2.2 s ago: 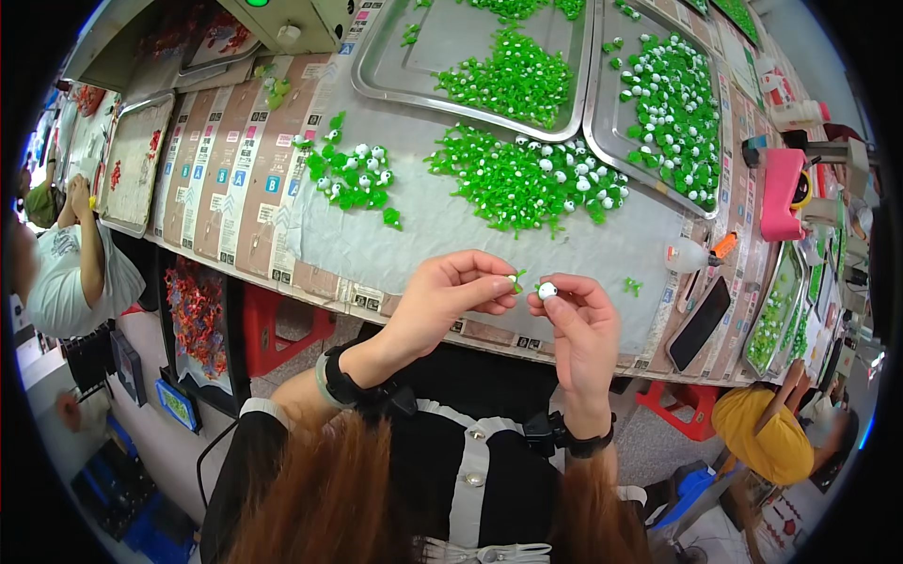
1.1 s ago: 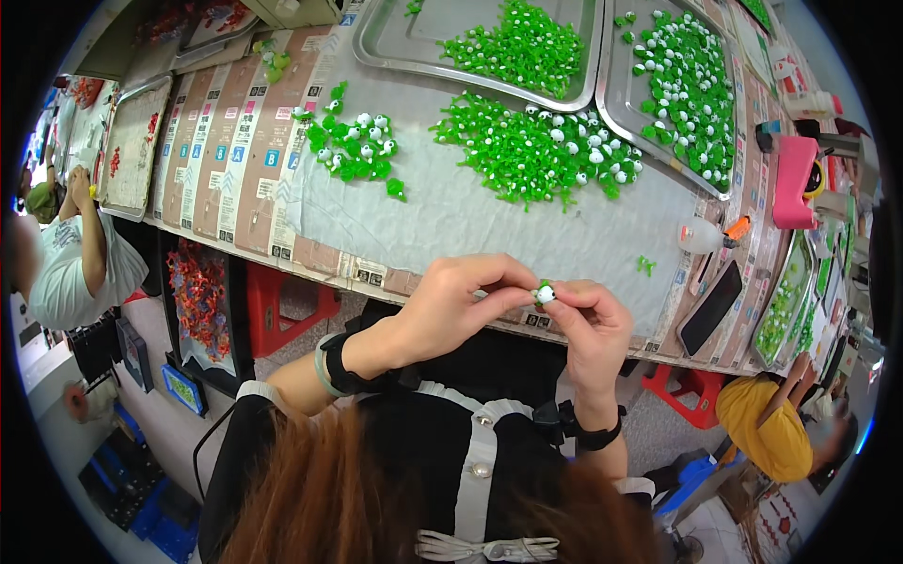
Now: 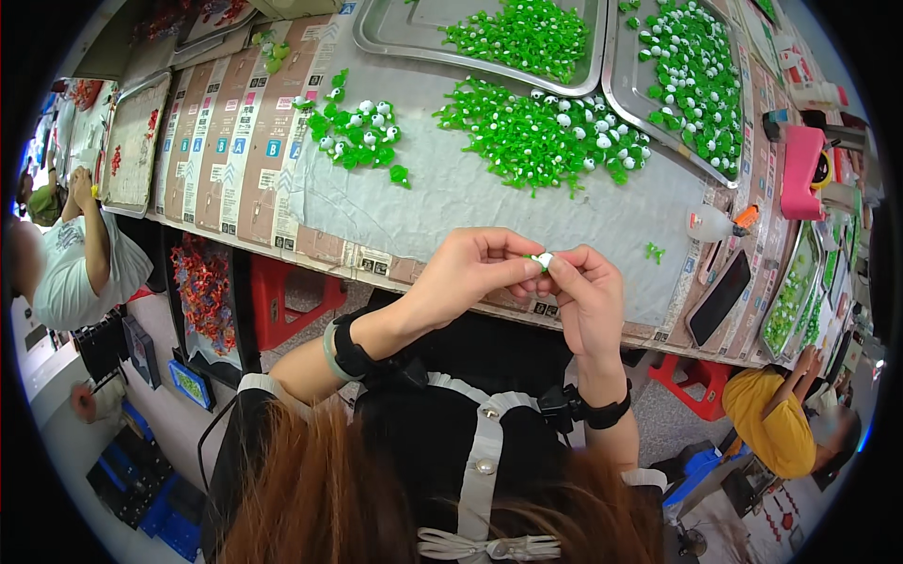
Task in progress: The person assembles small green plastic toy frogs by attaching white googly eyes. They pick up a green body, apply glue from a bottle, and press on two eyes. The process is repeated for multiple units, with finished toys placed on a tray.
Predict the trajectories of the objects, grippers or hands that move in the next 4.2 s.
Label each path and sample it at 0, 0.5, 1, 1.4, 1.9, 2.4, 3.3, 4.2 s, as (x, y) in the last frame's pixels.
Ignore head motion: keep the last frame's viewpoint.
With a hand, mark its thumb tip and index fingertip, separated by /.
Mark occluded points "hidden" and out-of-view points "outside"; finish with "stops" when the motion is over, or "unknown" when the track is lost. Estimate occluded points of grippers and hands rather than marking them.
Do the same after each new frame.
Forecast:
green frog head with white eyes: (545, 261) (551, 273) (554, 284) (563, 262) (562, 268) (429, 154) stops
small green frog body: (535, 259) (540, 275) (542, 287) (551, 263) (551, 268) (507, 218) (438, 147) (438, 147)
translucent glue bottle: (710, 224) (710, 224) (710, 224) (710, 224) (710, 224) (710, 224) (695, 246) (597, 277)
small green frog body: hidden hidden hidden hidden hidden hidden (500, 202) (518, 225)
left hand: (535, 264)/(544, 257) (534, 285)/(545, 266) (536, 298)/(551, 276) (529, 279)/(541, 254) (533, 277)/(537, 266) (435, 186)/(431, 174) (481, 203)/(492, 192) (510, 235)/(513, 223)
right hand: (560, 260)/(553, 260) (560, 277)/(560, 271) (566, 291)/(566, 282) (572, 273)/(575, 258) (584, 261)/(564, 258) (633, 259)/(634, 245) (678, 246)/(693, 219) (582, 283)/(588, 246)

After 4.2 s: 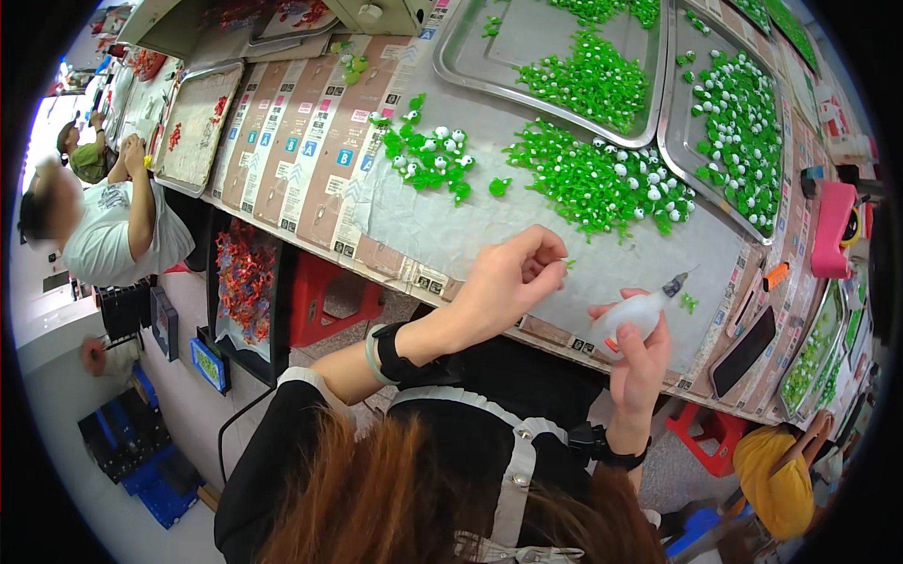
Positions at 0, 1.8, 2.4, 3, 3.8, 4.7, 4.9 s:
translucent glue bottle: (634, 320) (646, 356) (705, 335) (738, 283) stops
small green frog body: (569, 264) hidden (564, 280) (566, 262) (591, 303) (587, 327) (587, 330)
green frog head with white eyes: hidden hidden hidden hidden (607, 307) (596, 327) (597, 330)
right hand: (620, 324)/(629, 290) (626, 374)/(671, 354) (708, 350)/(720, 342) (694, 267)/(703, 252) (613, 318)/(616, 296) (599, 337)/(604, 330) (601, 338)/(606, 331)

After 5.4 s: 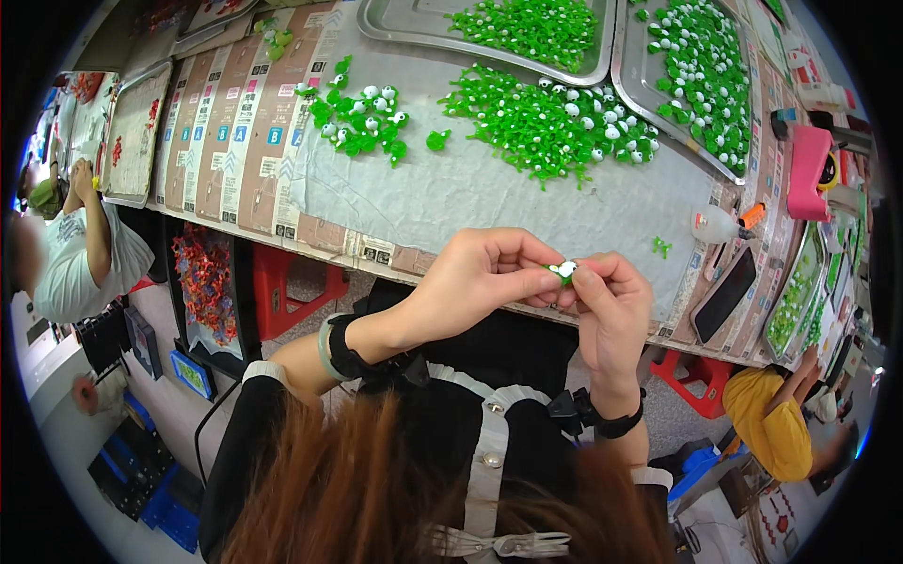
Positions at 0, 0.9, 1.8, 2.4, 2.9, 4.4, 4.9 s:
small green frog body: (555, 271) (562, 277) (567, 290) (571, 282) (572, 298) (576, 293) (574, 276)
green frog head with white eyes: (566, 271) (575, 275) (582, 290) (587, 282) (587, 295) (586, 276) (584, 272)
left hand: (551, 275)/(562, 267) (552, 284)/(564, 270) (555, 298)/(566, 277) (563, 291)/(573, 272) (563, 308)/(575, 289) (562, 300)/(568, 283) (557, 281)/(564, 260)
right hand: (583, 272)/(578, 268) (588, 279)/(585, 277) (593, 296)/(595, 288) (602, 289)/(598, 275) (593, 302)/(599, 293) (596, 294)/(582, 251) (581, 289)/(591, 257)

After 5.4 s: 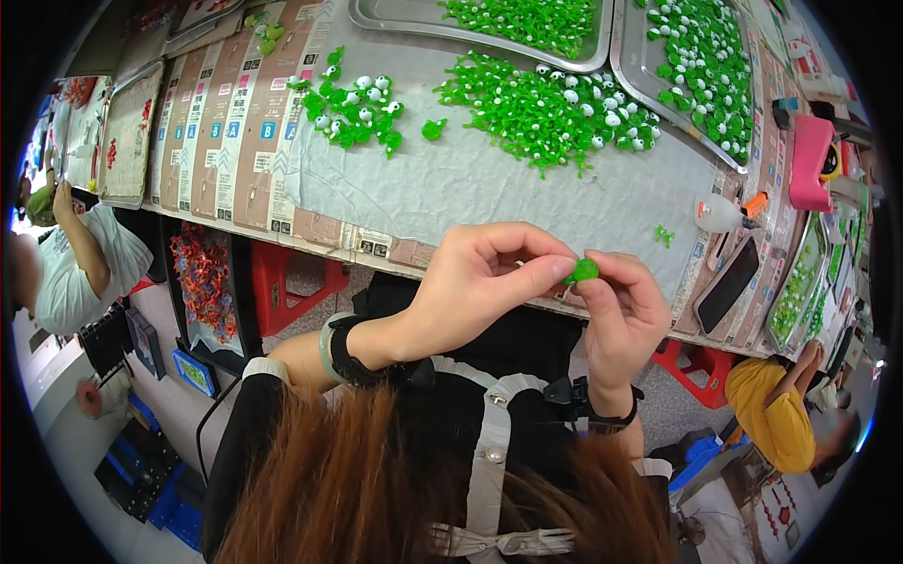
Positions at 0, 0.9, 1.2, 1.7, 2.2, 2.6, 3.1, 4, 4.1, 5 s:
small green frog body: (571, 278) (571, 271) (569, 271) (584, 279) (581, 281) (583, 265) (584, 269) (586, 258) stops
left hand: (555, 267)/(568, 262) (572, 281)/(588, 237) (571, 282)/(585, 244) (571, 283)/(590, 251) (568, 288)/(588, 254) (563, 268)/(586, 242) (570, 283)/(586, 251) (563, 275)/(579, 263) (563, 272)/(578, 262) (565, 254)/(587, 240)
right hand: (581, 281)/(593, 258) (598, 273)/(595, 248) (595, 271)/(593, 253) (603, 271)/(603, 252) (607, 277)/(598, 253) (609, 267)/(600, 252) (616, 273)/(607, 255) (599, 281)/(608, 256) (595, 284)/(607, 254) (600, 263)/(601, 238)

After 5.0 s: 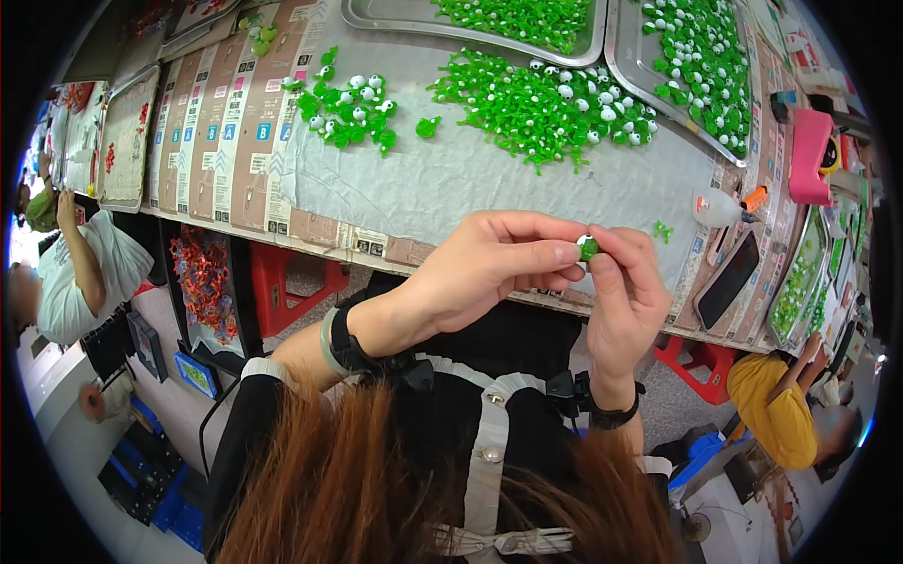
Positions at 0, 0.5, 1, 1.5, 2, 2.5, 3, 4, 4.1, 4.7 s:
translucent glue bottle: (717, 207) (717, 207) (721, 209) (681, 262) (650, 319) (640, 312) (634, 311) (666, 271) (664, 268) (600, 260)
small green frog body: (580, 252) (574, 250) (530, 231) (526, 226) (523, 219) (528, 224) (529, 223) (516, 222) (518, 223) (540, 242)
green frog head with white eyes: (588, 248) (581, 247) (536, 222) (532, 215) (525, 207) (532, 212) (532, 213) (523, 210) (524, 213) (548, 231)
left hand: (560, 248)/(583, 235) (558, 250)/(575, 233) (516, 226)/(542, 193) (516, 229)/(540, 193) (516, 226)/(532, 184) (521, 228)/(538, 187) (522, 230)/(538, 190) (503, 209)/(528, 198) (504, 209)/(529, 198) (542, 257)/(554, 218)
right hand: (596, 258)/(597, 232) (587, 260)/(587, 236) (715, 206)/(731, 201) (671, 279)/(685, 237) (627, 350)/(679, 304) (621, 344)/(675, 299) (610, 340)/(670, 302) (648, 281)/(674, 244) (642, 279)/(669, 240) (565, 265)/(585, 228)

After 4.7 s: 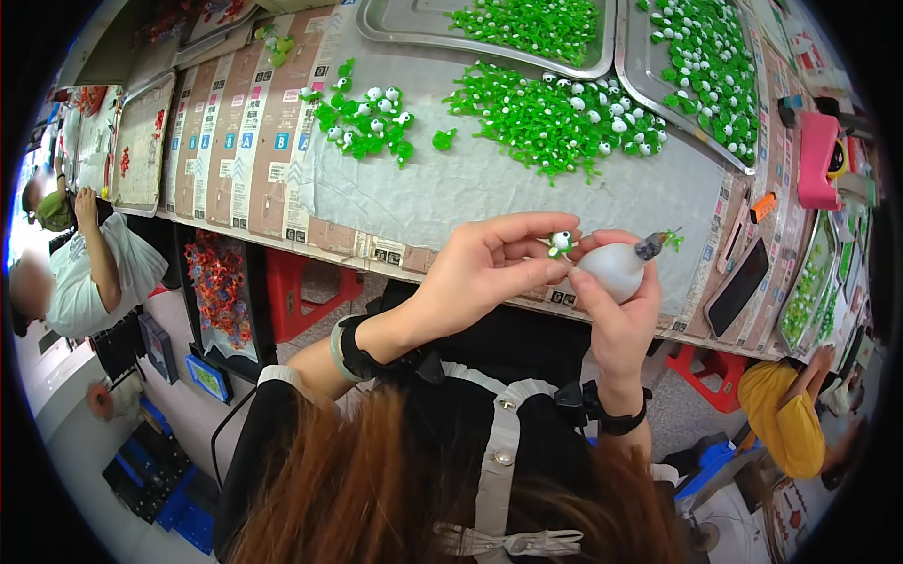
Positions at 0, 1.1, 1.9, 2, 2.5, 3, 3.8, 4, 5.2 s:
translucent glue bottle: (612, 269) (653, 258) (599, 255) (600, 256) (615, 253) (647, 289) (655, 301) (649, 304) (732, 209)
small green frog body: (555, 252) hidden (425, 86) stops
green frog head with white eyes: (563, 241) hidden (435, 89) stops
small green frog body: hidden hidden (551, 213) (555, 211) (531, 215) (538, 220) (539, 227) (539, 226) (531, 210)
left hand: (557, 267)/(568, 228) (438, 144)/(434, 119) (531, 219)/(538, 206) (538, 224)/(545, 211) (520, 214)/(533, 205) (515, 221)/(533, 217) (518, 227)/(532, 215) (520, 227)/(529, 210) (509, 214)/(526, 214)
right hand: (578, 275)/(599, 238) (633, 259)/(655, 228) (577, 267)/(581, 224) (574, 266)/(583, 226) (591, 265)/(603, 219) (624, 314)/(678, 280) (634, 332)/(683, 295) (634, 330)/(679, 296) (729, 210)/(751, 209)

